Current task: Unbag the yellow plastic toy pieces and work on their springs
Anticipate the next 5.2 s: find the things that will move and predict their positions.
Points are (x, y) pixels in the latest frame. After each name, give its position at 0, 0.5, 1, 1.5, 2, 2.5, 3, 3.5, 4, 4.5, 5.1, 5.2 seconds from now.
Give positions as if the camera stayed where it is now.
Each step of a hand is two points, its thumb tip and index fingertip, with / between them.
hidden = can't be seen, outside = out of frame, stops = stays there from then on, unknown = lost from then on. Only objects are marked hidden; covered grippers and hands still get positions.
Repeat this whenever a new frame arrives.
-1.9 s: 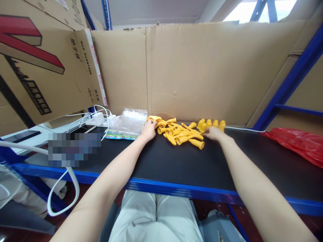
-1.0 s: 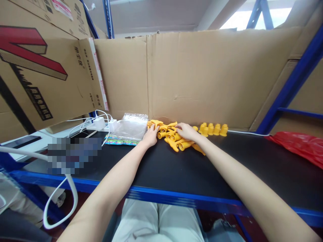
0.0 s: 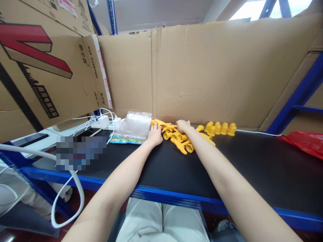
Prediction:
yellow plastic corkscrew sleeve: hidden (182, 127) (189, 122) (184, 127) (185, 127) (186, 127) (185, 128) (183, 129) (182, 130) (216, 116) (233, 135) (230, 134)
yellow T-handle with metal spiral: hidden (172, 127) (176, 122) (171, 123) (171, 124) (172, 123) (172, 128) (172, 128) (168, 128) (157, 123) stops
left hand: (160, 135)/(161, 127) (161, 136)/(164, 130) (166, 129)/(167, 120) (170, 127)/(173, 122) (172, 127)/(173, 123) (172, 127)/(174, 121) (172, 129)/(173, 127) (174, 131)/(172, 131) (171, 130)/(170, 129) (158, 127)/(160, 125) (157, 127)/(158, 124) (159, 127)/(158, 123)
right hand: (179, 129)/(176, 127) (181, 128)/(180, 127) (185, 123)/(187, 122) (181, 128)/(180, 127) (183, 128)/(182, 127) (185, 128)/(184, 127) (185, 129)/(183, 128) (185, 128)/(182, 128) (186, 130)/(182, 130) (211, 117)/(214, 114) (233, 134)/(233, 133) (230, 137)/(231, 135)

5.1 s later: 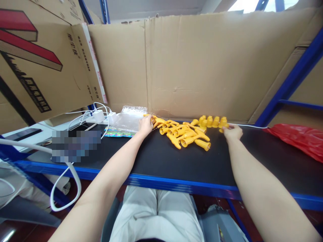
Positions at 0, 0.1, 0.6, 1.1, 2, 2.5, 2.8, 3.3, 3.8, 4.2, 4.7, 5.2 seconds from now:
yellow plastic corkscrew sleeve: (224, 128) (221, 127) (212, 125) (210, 124) (210, 124) hidden hidden hidden hidden hidden hidden hidden
yellow plastic corkscrew sleeve: hidden hidden hidden hidden (167, 122) (166, 125) (169, 114) (193, 111) (187, 114) (178, 118) stops
yellow T-handle with metal spiral: hidden hidden hidden hidden (159, 116) (157, 118) (161, 124) (178, 115) (172, 115) (161, 115) (162, 117) (162, 118)
left hand: (152, 121)/(153, 118) (154, 121)/(153, 117) (155, 124)/(154, 118) (152, 122)/(154, 120) (157, 125)/(159, 120) (156, 127)/(156, 119) (156, 126)/(157, 120) (156, 125)/(157, 119) (161, 124)/(162, 114) (163, 119)/(164, 115) (164, 121)/(165, 116) (165, 121)/(166, 116)
right hand: (223, 127)/(224, 126) (221, 130)/(222, 127) (214, 130)/(215, 131) (212, 127)/(212, 129) (169, 124)/(165, 120) (170, 128)/(165, 120) (170, 120)/(167, 114) (188, 110)/(190, 111) (182, 117)/(186, 112) (174, 118)/(175, 118) (177, 122)/(176, 118) (180, 121)/(177, 119)

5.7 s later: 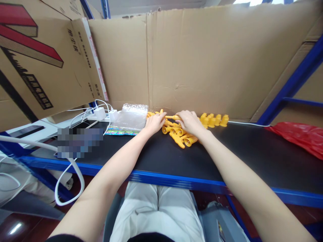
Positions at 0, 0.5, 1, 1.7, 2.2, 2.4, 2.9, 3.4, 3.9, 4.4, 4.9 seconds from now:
yellow plastic corkscrew sleeve: (178, 118) (176, 119) (179, 116) (183, 115) (212, 104) (244, 111) (221, 123) stops
yellow plastic corkscrew sleeve: hidden hidden hidden hidden hidden hidden hidden hidden (197, 122) (198, 121) (179, 119)
yellow T-handle with metal spiral: hidden hidden hidden hidden hidden hidden hidden (187, 122) (187, 122) (187, 117) (168, 118)
left hand: (165, 119)/(166, 113) (162, 118)/(164, 114) (159, 117)/(162, 116) (159, 123)/(160, 115) (157, 123)/(160, 117) (158, 121)/(159, 117) (158, 122)/(158, 116) (158, 123)/(156, 117) (157, 121)/(157, 121) (159, 119)/(160, 112) (170, 121)/(169, 115)
right hand: (178, 120)/(176, 118) (175, 121)/(173, 118) (184, 117)/(178, 115) (184, 117)/(182, 114) (208, 105)/(211, 103) (239, 112)/(243, 111) (218, 127)/(223, 127) (224, 124)/(224, 120) (193, 126)/(195, 129) (194, 120)/(194, 121) (178, 118)/(177, 118)

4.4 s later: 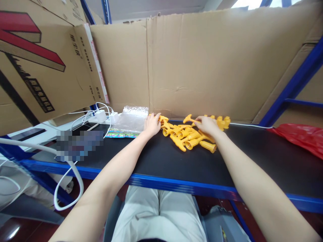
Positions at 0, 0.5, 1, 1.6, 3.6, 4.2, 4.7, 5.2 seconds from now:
yellow plastic corkscrew sleeve: (199, 123) (180, 121) (180, 121) (180, 123) (229, 125) stops
yellow T-handle with metal spiral: (188, 119) (169, 120) (168, 122) (165, 122) (156, 119) (157, 118) hidden hidden
left hand: (160, 121)/(161, 114) (171, 123)/(169, 118) (169, 125)/(169, 120) (167, 125)/(167, 120) (158, 125)/(159, 122) (159, 125)/(159, 124) (163, 128)/(167, 128) (167, 131)/(172, 129)
right hand: (195, 123)/(195, 123) (179, 121)/(178, 120) (180, 122)/(180, 120) (179, 124)/(179, 123) (225, 131)/(229, 130) (195, 128)/(189, 127) (197, 131)/(188, 128) (198, 131)/(189, 130)

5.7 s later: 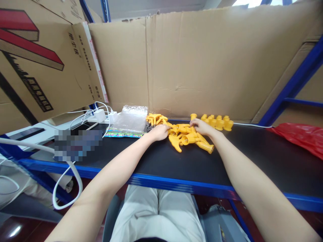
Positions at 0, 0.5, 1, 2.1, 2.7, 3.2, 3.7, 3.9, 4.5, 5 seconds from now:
yellow plastic corkscrew sleeve: (193, 118) (195, 102) (170, 110) (185, 106) (182, 113) (178, 116) (182, 115) (201, 108) (214, 124) (207, 124)
yellow T-handle with metal spiral: (190, 130) (189, 118) hidden (170, 121) (162, 112) (160, 113) (158, 118) (155, 116) (152, 111) (153, 116)
left hand: (166, 131)/(172, 130) (169, 132)/(173, 131) (170, 122)/(174, 111) (173, 118)/(174, 112) (164, 118)/(165, 111) (162, 118)/(164, 112) (159, 120)/(159, 117) (156, 119)/(156, 115) (156, 119)/(156, 113) (157, 125)/(158, 117)
right hand: (195, 128)/(191, 128) (193, 116)/(188, 117) (181, 123)/(175, 122) (175, 113)/(179, 111) (180, 109)/(181, 114) (180, 113)/(181, 115) (185, 119)/(182, 114) (200, 112)/(201, 106) (214, 127)/(221, 125) (203, 129)/(207, 127)

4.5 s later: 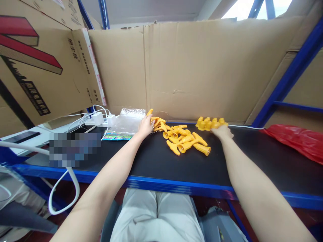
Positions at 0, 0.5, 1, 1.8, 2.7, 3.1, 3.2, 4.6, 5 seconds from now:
yellow plastic corkscrew sleeve: (210, 126) (203, 126) hidden hidden hidden hidden hidden hidden hidden
yellow plastic corkscrew with sleeve: hidden hidden hidden (181, 130) (193, 115) (187, 115) (185, 115) (172, 120) (172, 118)
left hand: (154, 121)/(154, 116) (155, 127)/(155, 120) (154, 125)/(156, 117) (159, 126)/(157, 119) (160, 128)/(161, 120) (162, 129)/(161, 120) (162, 130)/(161, 121) (165, 122)/(166, 120) (164, 120)/(166, 113)
right hand: (210, 129)/(216, 127) (200, 131)/(203, 129) (186, 126)/(189, 127) (178, 134)/(178, 132) (190, 114)/(195, 112) (191, 114)/(194, 113) (188, 116)/(191, 114) (181, 122)/(176, 117) (178, 122)/(176, 118)

